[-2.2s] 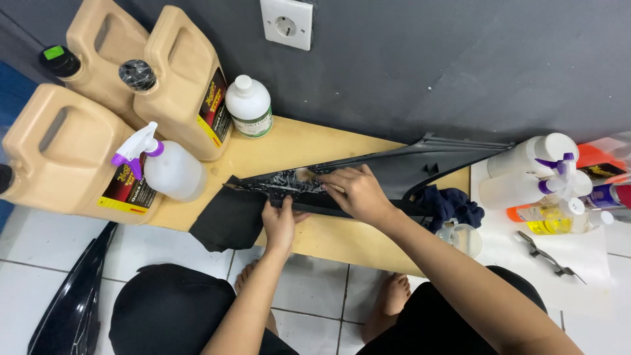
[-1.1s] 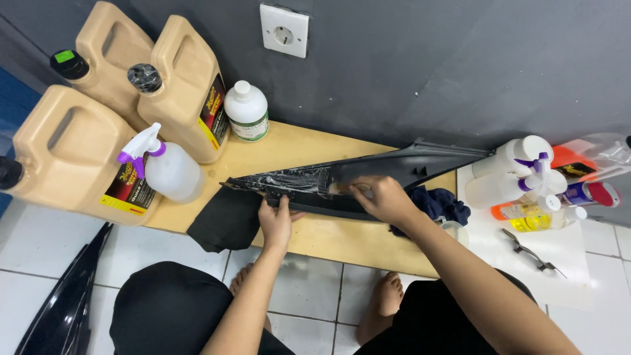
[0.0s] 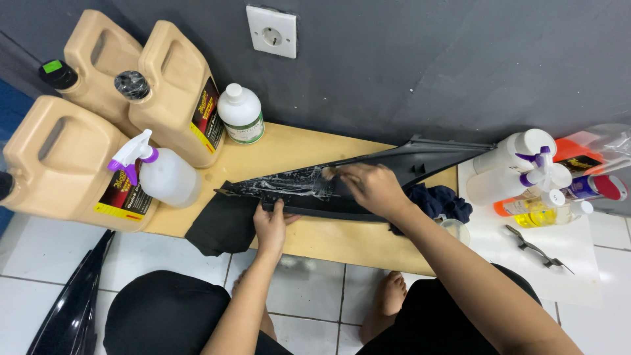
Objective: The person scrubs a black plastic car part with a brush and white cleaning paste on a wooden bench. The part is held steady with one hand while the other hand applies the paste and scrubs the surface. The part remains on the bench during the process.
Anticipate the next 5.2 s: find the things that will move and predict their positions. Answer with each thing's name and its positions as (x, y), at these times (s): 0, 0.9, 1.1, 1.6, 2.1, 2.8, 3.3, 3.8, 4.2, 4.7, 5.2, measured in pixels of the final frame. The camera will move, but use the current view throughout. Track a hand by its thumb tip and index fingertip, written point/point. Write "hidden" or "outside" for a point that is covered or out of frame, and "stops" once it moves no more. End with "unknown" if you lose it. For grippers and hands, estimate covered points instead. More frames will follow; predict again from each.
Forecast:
small wooden-handled brush: (338, 175) (345, 168) (338, 175) (337, 189) (334, 189) (332, 175) (338, 168) (342, 179) (345, 169) (341, 169) (332, 178)
right hand: (342, 178)/(339, 174) (352, 174)/(345, 170) (347, 181)/(341, 178) (344, 188)/(340, 186) (342, 191)/(338, 188) (339, 184)/(335, 181) (345, 177)/(341, 174) (354, 185)/(348, 180) (354, 180)/(351, 176) (349, 176)/(344, 172) (338, 190)/(334, 185)

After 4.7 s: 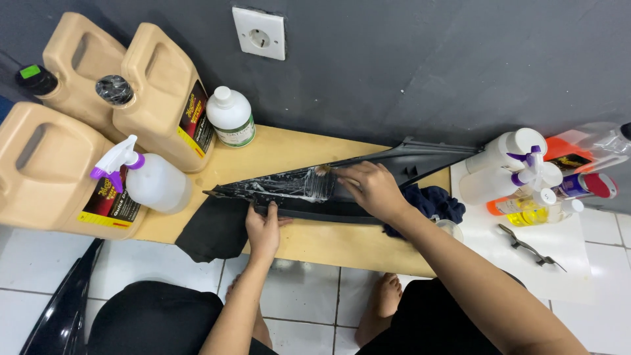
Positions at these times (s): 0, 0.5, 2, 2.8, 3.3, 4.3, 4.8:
small wooden-handled brush: (332, 173) (324, 181) (309, 190) (300, 196) (292, 193) (272, 197) (303, 177)
right hand: (341, 180)/(336, 176) (330, 194)/(326, 188) (320, 203)/(317, 197) (311, 209)/(308, 203) (305, 207)/(301, 200) (283, 204)/(279, 199) (310, 185)/(308, 181)

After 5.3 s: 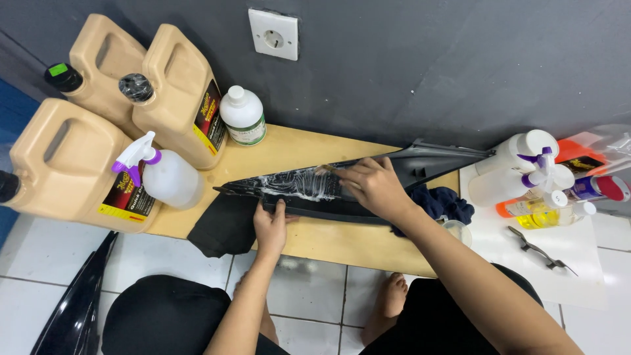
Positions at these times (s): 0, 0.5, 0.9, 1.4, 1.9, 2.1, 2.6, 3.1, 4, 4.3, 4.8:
small wooden-handled brush: (332, 172) (346, 189) (354, 167) (348, 194) (348, 198) (337, 197) (332, 200) (322, 205) (321, 201) (313, 205) (311, 197)
left hand: (288, 202)/(285, 196) (284, 201)/(282, 194) (287, 202)/(283, 195) (282, 202)/(280, 197) (281, 204)/(275, 197) (280, 204)/(274, 198) (279, 206)/(274, 199) (281, 204)/(276, 195) (280, 205)/(278, 199) (280, 203)/(278, 196) (270, 200)/(279, 195)
right hand: (343, 183)/(338, 175) (351, 195)/(350, 190) (361, 179)/(357, 174) (353, 193)/(352, 192) (345, 189)/(346, 196) (347, 189)/(350, 193) (340, 196)/(338, 196) (333, 200)/(330, 201) (328, 198)/(324, 200) (325, 198)/(319, 203) (318, 194)/(313, 198)

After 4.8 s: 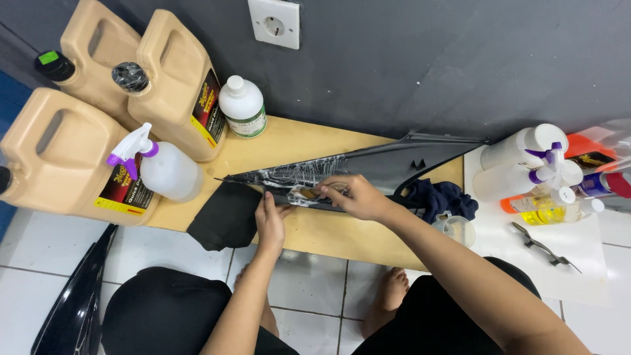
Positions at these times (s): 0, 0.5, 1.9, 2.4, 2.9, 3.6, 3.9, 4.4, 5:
small wooden-handled brush: (313, 192) (314, 188) (291, 188) (293, 181) (320, 184) (338, 195) (346, 198) (348, 196) (362, 203)
right hand: (319, 189)/(314, 193) (321, 183)/(320, 185) (303, 181)/(298, 182) (306, 176)/(298, 177) (325, 174)/(322, 179) (342, 184)/(339, 196) (357, 184)/(349, 197) (354, 186)/(351, 194) (364, 194)/(366, 199)

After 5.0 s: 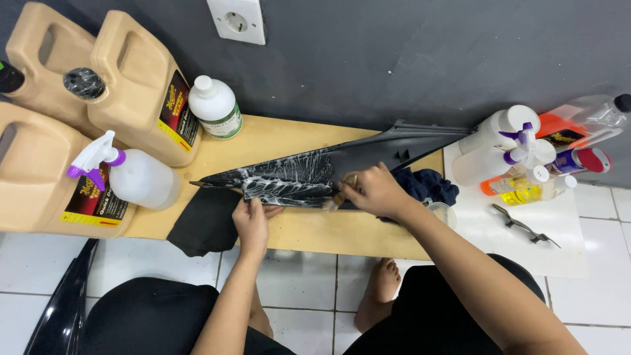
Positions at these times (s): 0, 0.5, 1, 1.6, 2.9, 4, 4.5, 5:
small wooden-handled brush: (340, 197) (344, 189) (344, 164) (347, 165) (345, 150) (351, 168) (347, 189) (348, 189)
left hand: (256, 201)/(263, 195) (255, 202)/(263, 198) (255, 202)/(263, 200) (253, 200)/(261, 201) (280, 195)/(285, 200) (290, 191)/(288, 201) (296, 199)/(293, 203) (296, 202)/(292, 204)
right hand: (342, 187)/(344, 192) (350, 178)/(349, 187) (350, 165)/(347, 163) (349, 165)/(347, 164) (348, 151)/(347, 149) (354, 164)/(356, 165) (345, 174)/(344, 186) (345, 176)/(346, 186)

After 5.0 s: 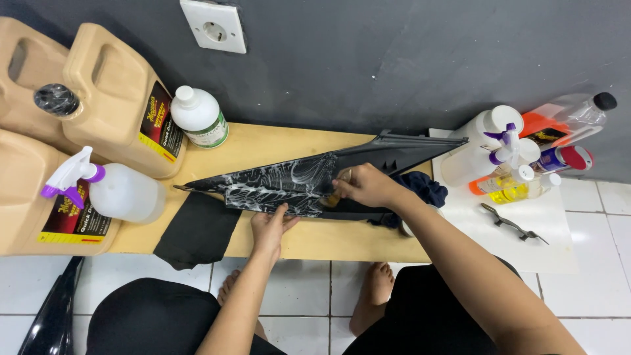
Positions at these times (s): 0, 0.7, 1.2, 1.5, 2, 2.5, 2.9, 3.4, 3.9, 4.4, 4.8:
small wooden-handled brush: (336, 194) (331, 205) (335, 205) (338, 202) (338, 201) (340, 175) (345, 156) (326, 176) (336, 159) (307, 166) (293, 174)
left hand: (286, 208)/(282, 210) (283, 208)/(279, 209) (281, 206)/(278, 207) (281, 209)/(276, 209) (280, 208)/(276, 209) (280, 207)/(278, 208) (284, 204)/(281, 209) (252, 191)/(254, 205) (255, 204)/(257, 211) stops
right hand: (333, 181)/(335, 191) (332, 197)/(336, 204) (332, 194)/(337, 203) (341, 184)/(342, 192) (337, 186)/(336, 196) (341, 173)/(341, 171) (345, 157)/(345, 154) (329, 171)/(331, 173) (339, 156)/(341, 156) (306, 166)/(308, 164) (291, 174)/(294, 176)

